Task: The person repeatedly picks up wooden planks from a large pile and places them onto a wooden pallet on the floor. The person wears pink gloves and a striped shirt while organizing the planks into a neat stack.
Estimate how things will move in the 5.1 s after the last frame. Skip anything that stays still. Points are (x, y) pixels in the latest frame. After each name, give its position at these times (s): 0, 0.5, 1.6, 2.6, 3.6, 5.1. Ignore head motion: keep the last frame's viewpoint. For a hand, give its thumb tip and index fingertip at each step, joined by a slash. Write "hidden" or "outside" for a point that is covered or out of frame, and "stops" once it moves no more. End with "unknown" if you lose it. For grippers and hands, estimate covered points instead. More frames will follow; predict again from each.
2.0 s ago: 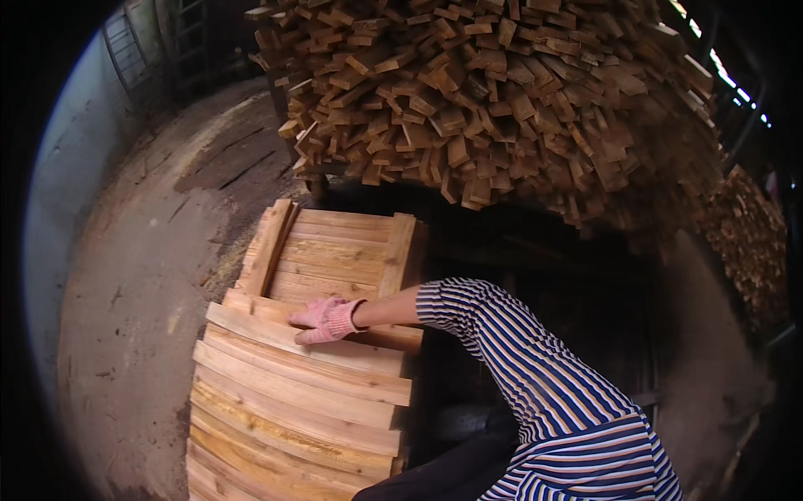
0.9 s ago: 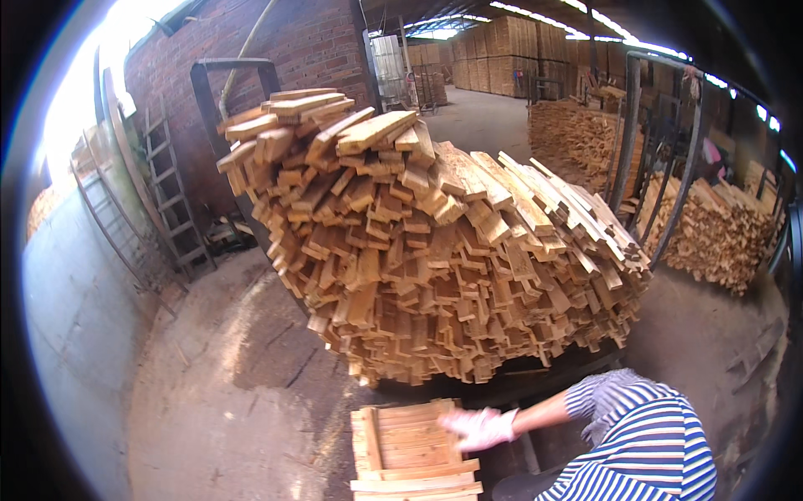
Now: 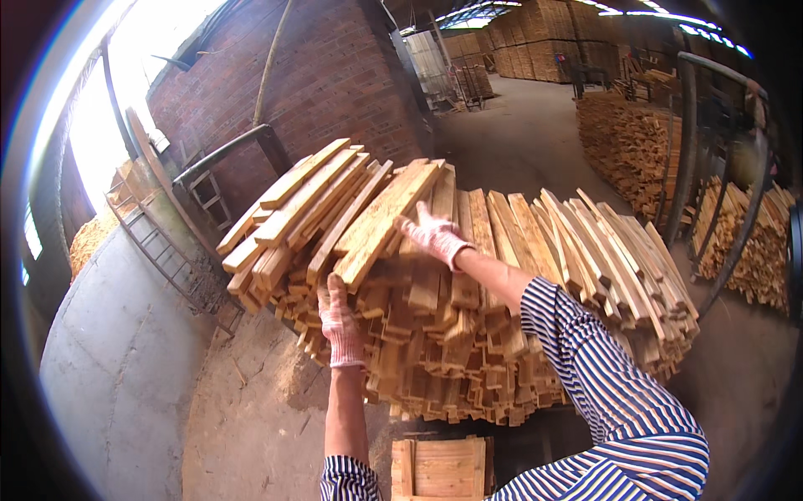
bundle of wooden planks: (383, 223) (414, 202) (408, 233) (437, 266) (403, 466) hidden
left hand: (338, 289)/(330, 274) (386, 198)/(364, 188) (339, 269)/(335, 254) (367, 332)/(376, 326) outside/(406, 489) unknown
right hand: (397, 221)/(426, 208) (431, 182)/(431, 189) (438, 243)/(430, 227) (431, 345)/(479, 298) outside/(432, 480) (425, 475)/(427, 458)

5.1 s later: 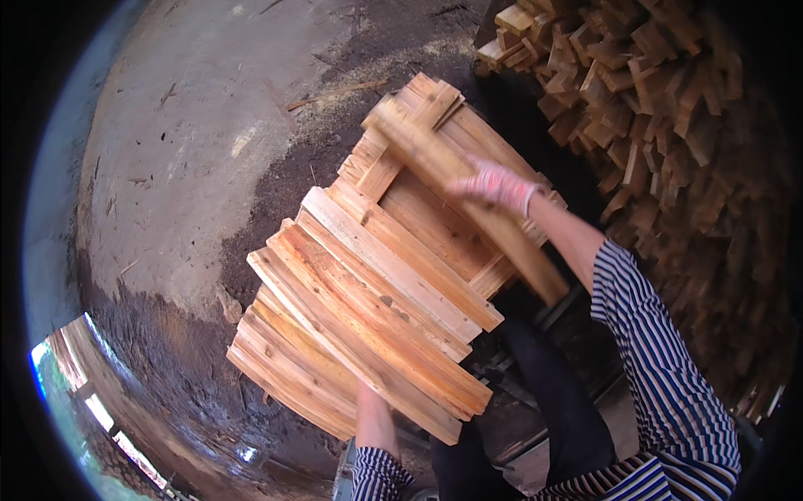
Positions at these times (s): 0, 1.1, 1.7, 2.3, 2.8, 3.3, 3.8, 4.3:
bundle of wooden planks: hidden hidden hidden (370, 286) (372, 288) (381, 281) (408, 255) (418, 204)
yellowish wooden plank: (467, 194) (409, 252) hidden hidden hidden hidden hidden hidden
knotty brown wooden plank: hidden (434, 187) (390, 219) (390, 219) (390, 219) hidden hidden hidden
reddish wooden plank: hidden hidden (403, 259) (398, 263) (434, 219) stops
pale wooden plank: hidden hidden hidden hidden (383, 276) (427, 251) (440, 196) (463, 198)
right hand: (444, 199)/(457, 160) (444, 218)/(438, 183) (405, 298)/(412, 248) (410, 296)/(398, 258) (408, 265)/(413, 225) (421, 270)/(426, 226) (450, 247)/(445, 205) (436, 235)/(436, 203)

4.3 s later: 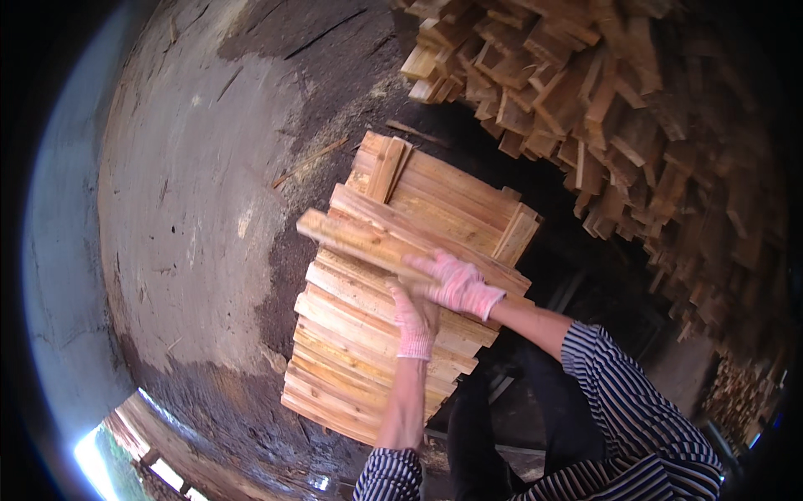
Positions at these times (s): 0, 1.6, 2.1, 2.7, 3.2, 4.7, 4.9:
bundle of wooden planks: hidden hidden hidden hidden hidden (325, 349) (342, 339)

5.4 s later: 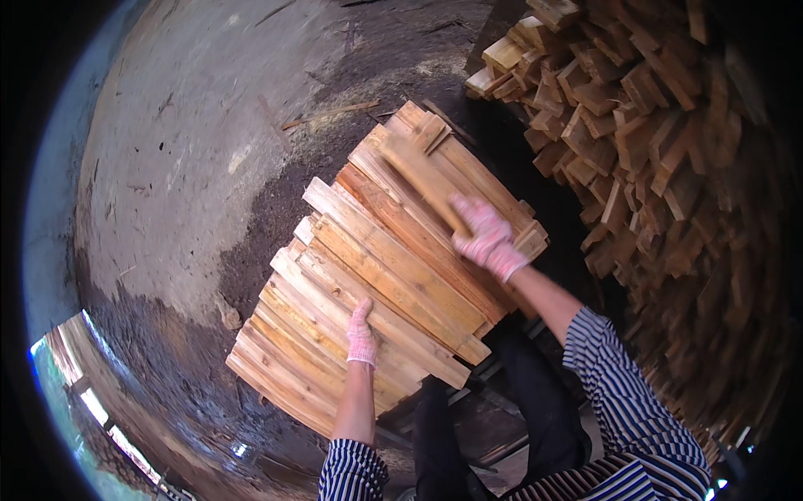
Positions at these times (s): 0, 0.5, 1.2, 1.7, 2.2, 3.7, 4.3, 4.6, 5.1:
bundle of wooden planks: (376, 307) (371, 315) (361, 353) (367, 333) (379, 320) (485, 187) (494, 179) stops
yellowish wooden plank: (399, 288) (386, 279) (383, 284) (465, 188) (470, 195) stops
light wooden slat: (395, 254) (395, 254) (395, 254) (395, 254) (395, 254) (389, 262) (424, 266) (527, 314) (511, 303)
left hand: (368, 298)/(371, 293) (364, 316)/(361, 310) (341, 339)/(345, 329) (354, 319)/(356, 311) (330, 282)/(349, 277) (406, 261)/(349, 268) (433, 268)/(409, 265) (517, 323)/(499, 282) (498, 174)/(489, 158)
right hand: (457, 235)/(451, 194) (400, 305)/(393, 268) (399, 316)/(388, 287) (464, 202)/(462, 175) (401, 285)/(398, 251) (485, 184)/(489, 166) (462, 273)/(469, 220) (494, 373)/(490, 358) (480, 337)/(477, 326)

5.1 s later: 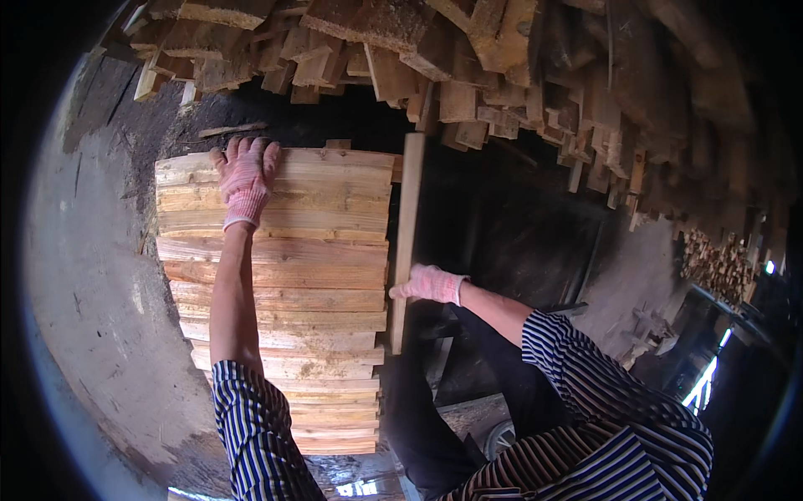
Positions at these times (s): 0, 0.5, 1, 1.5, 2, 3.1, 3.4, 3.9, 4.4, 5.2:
light wooden slat: (405, 244) (376, 272) hidden hidden hidden hidden hidden hidden hidden hidden
left hand: (273, 150)/(260, 141) (246, 215)/(267, 198) unknown
right hand: (400, 297)/(393, 286) (376, 343)/(399, 305) unknown

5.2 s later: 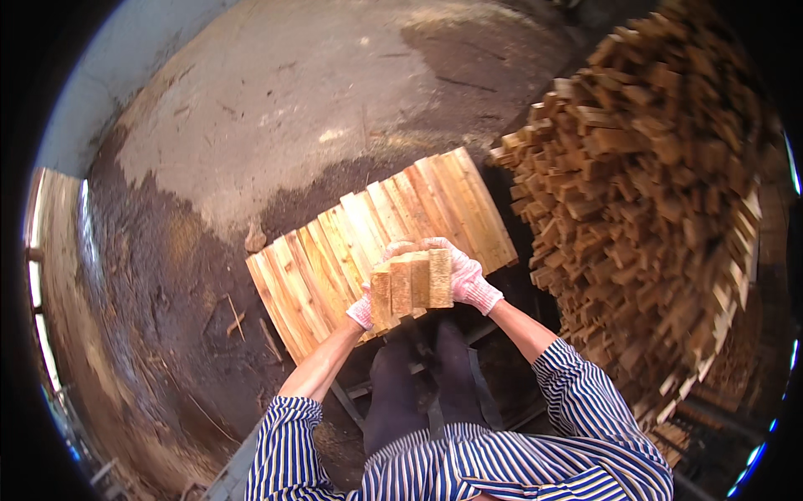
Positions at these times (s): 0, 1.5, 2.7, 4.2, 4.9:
small bundle of wooden slats: (410, 283) (364, 204) (368, 203) (592, 198) (592, 198)
smooth wooden slat: hidden hidden hidden (752, 193) (753, 216)
left hand: (406, 280)/(411, 266) (300, 272)/(286, 245) (303, 264)/(291, 243) unknown
right hand: (412, 287)/(417, 246) (388, 198)/(381, 186) (406, 182)/(393, 179) (716, 169)/(728, 164) (759, 208)/(740, 192)

